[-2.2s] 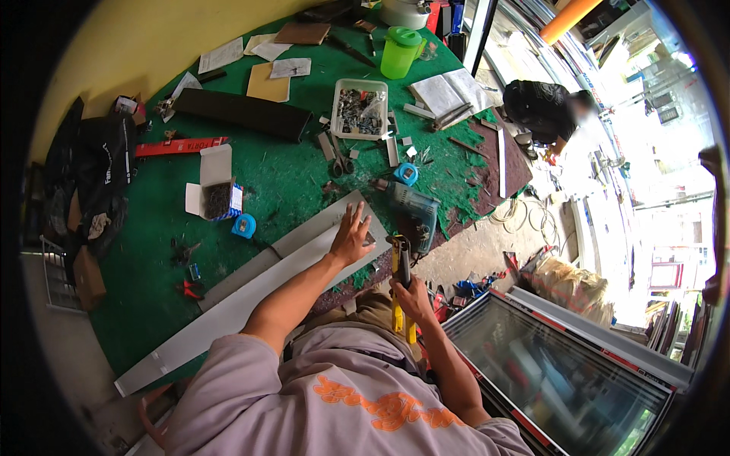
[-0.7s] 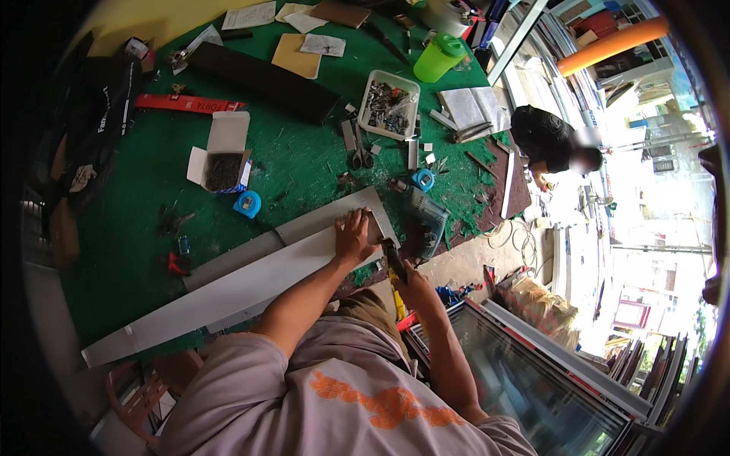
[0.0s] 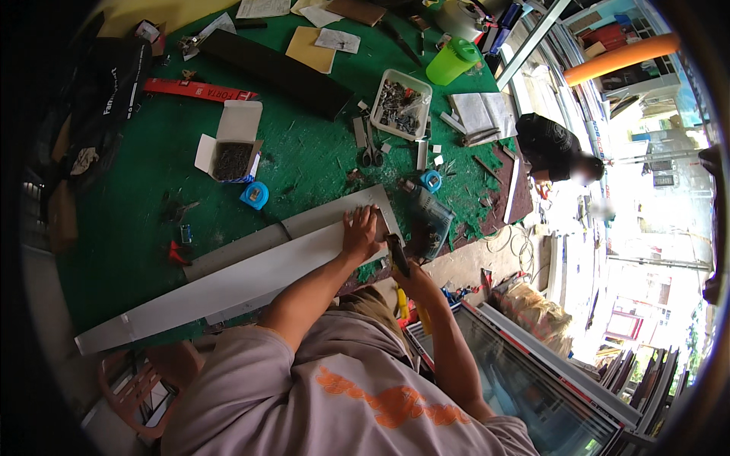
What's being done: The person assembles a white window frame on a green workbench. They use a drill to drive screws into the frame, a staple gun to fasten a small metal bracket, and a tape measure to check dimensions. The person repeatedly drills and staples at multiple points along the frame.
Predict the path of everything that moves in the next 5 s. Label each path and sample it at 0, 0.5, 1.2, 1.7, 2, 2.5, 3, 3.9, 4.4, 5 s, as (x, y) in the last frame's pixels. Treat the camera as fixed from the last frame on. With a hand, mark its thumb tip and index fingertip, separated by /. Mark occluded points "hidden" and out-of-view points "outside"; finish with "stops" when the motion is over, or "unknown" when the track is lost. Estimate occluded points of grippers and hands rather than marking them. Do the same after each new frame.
yellow hand rivet gun: (400, 262) (400, 266) (410, 258) (453, 308) (424, 324) (427, 256) (402, 235) (439, 220) (447, 208) (462, 207)
small metal rivet: hidden hidden hidden hidden hidden (303, 153) (371, 187) hidden hidden hidden
left hand: (383, 245)/(373, 207) (388, 245)/(375, 207) (390, 241)/(376, 205) (235, 160)/(233, 156) (234, 158)/(230, 159) (300, 158)/(307, 156) (358, 174)/(353, 182) (433, 198)/(425, 200) (411, 234)/(406, 239) (378, 248)/(356, 208)
right hand: (391, 275)/(404, 259) (391, 279)/(403, 276) (395, 269)/(399, 277) (450, 315)/(451, 309) (422, 333)/(421, 327) (421, 275)/(420, 266) (396, 263)/(387, 248) (427, 250)/(417, 233) (444, 225)/(430, 197) (454, 215)/(468, 201)

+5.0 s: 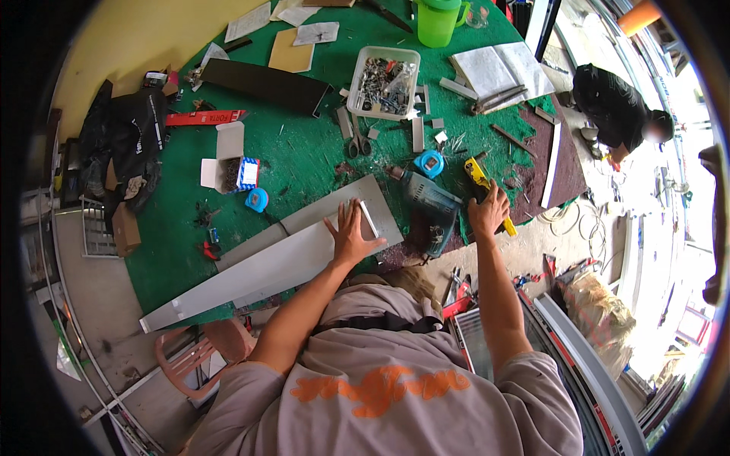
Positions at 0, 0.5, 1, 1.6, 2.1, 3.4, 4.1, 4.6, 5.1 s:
teal electric drill: (432, 203) (432, 203) (432, 203) (420, 198) (420, 215) (362, 227) (356, 231) (352, 231) (350, 230)
left hand: (383, 241)/(355, 201) (378, 243)/(355, 202) (378, 242)/(356, 202) (376, 245)/(359, 202) (384, 245)/(367, 202) (388, 240)/(369, 206) (378, 240)/(370, 209) (373, 239)/(370, 209) (366, 232)/(367, 213)
right hand: (477, 200)/(493, 182) (475, 218)/(493, 201) (471, 207)/(487, 194) (423, 213)/(430, 202) (429, 245)/(436, 209) (375, 260)/(381, 218) (364, 273)/(374, 227) (361, 271)/(368, 226) (358, 264)/(355, 230)

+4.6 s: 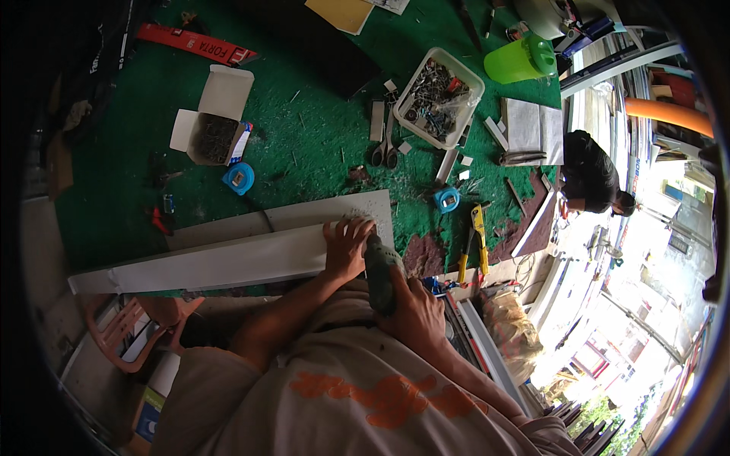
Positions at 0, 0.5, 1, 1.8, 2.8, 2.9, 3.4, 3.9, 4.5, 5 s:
teal electric drill: (382, 274) (384, 276) (388, 276) (381, 275) (380, 278) (380, 278) (379, 275) (450, 255) (433, 224) (433, 224)
left hand: (360, 248)/(371, 221) (352, 236)/(361, 220) (349, 236)/(359, 219) (357, 239)/(367, 219) (357, 239)/(368, 217) (358, 239)/(368, 218) (359, 245)/(370, 221) (371, 258)/(366, 216) (363, 253)/(360, 213) (365, 253)/(361, 211)
right hand: (379, 310)/(395, 267) (380, 305)/(383, 271) (383, 307)/(385, 273) (382, 312)/(386, 270) (374, 315)/(382, 268) (379, 313)/(383, 268) (377, 310)/(382, 264) (449, 280)/(451, 254) (439, 240)/(454, 230) (466, 245)/(479, 237)

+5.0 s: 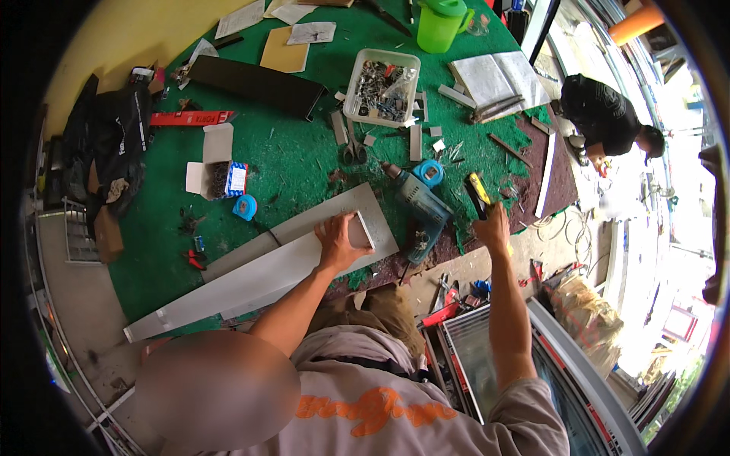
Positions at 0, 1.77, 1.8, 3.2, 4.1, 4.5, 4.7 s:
yellow hand rivet gun: (484, 203) (376, 243) (375, 244) (381, 248) (381, 244) (382, 246) (393, 250)
left hand: (372, 253)/(354, 212) (381, 249)/(368, 211) (381, 249)/(368, 210) (387, 249)/(370, 209) (387, 248)/(369, 207) (387, 245)/(371, 206) (382, 236)/(365, 205)
right hand: (481, 220)/(492, 209) (381, 260)/(395, 255) (383, 261)/(396, 253) (392, 269)/(406, 248) (386, 260)/(401, 250) (392, 257)/(400, 252) (391, 255)/(404, 258)

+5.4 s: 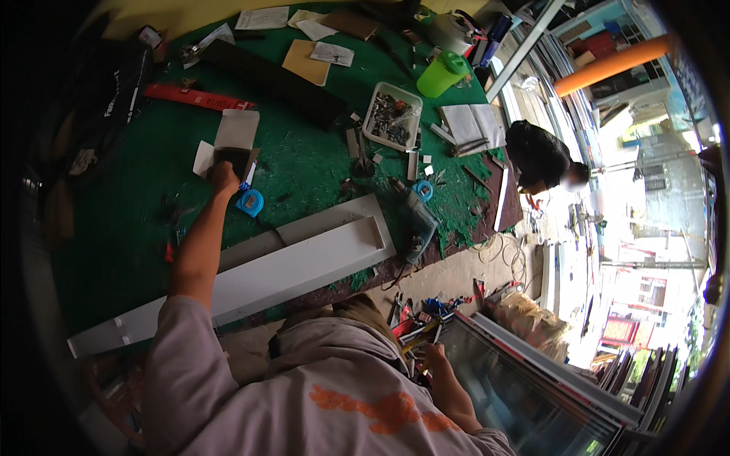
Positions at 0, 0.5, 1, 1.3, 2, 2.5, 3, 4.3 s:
yellow hand rivet gun: (424, 340) (425, 307) (421, 278) (424, 234) (450, 208) (466, 182) (469, 198) (455, 207)
small metal rivet: hidden hidden (288, 176) (377, 174) (412, 165) hidden hidden hidden
left hand: (231, 172)/(231, 168) (219, 151)/(222, 158) (271, 159)/(275, 167) (357, 158)/(361, 176) (398, 148)/(402, 160) (415, 221)/(408, 244) (338, 274)/(333, 230) (338, 273)/(332, 227)
right hand: (422, 345)/(423, 343) (423, 320)/(422, 315) (428, 304)/(418, 283) (407, 269)/(397, 255) (430, 247)/(411, 229) (440, 210)/(431, 185) (456, 210)/(467, 204) (409, 225)/(411, 224)

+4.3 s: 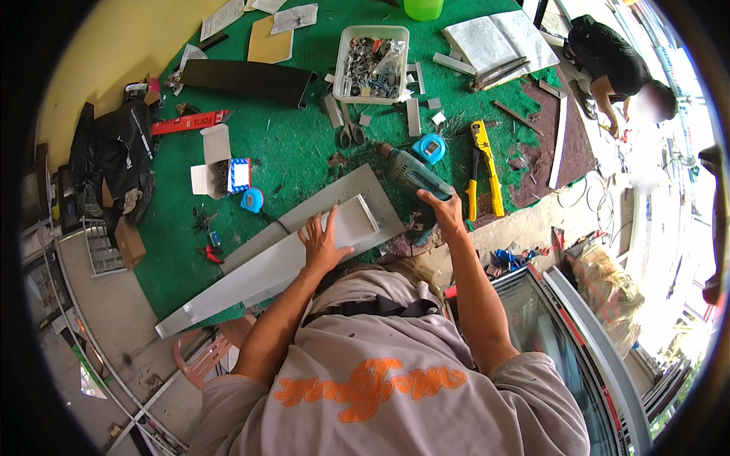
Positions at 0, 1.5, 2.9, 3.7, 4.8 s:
teal electric drill: (417, 177) (410, 224) (321, 233) (331, 232) (381, 255)
left hand: (351, 250)/(334, 207) (373, 243)/(361, 197) (369, 227)/(370, 198) (378, 232)/(370, 196) (378, 234)/(361, 193)
right hand: (419, 194)/(433, 186) (422, 263)/(434, 225) (358, 266)/(350, 230) (368, 270)/(357, 228) (398, 300)/(407, 249)

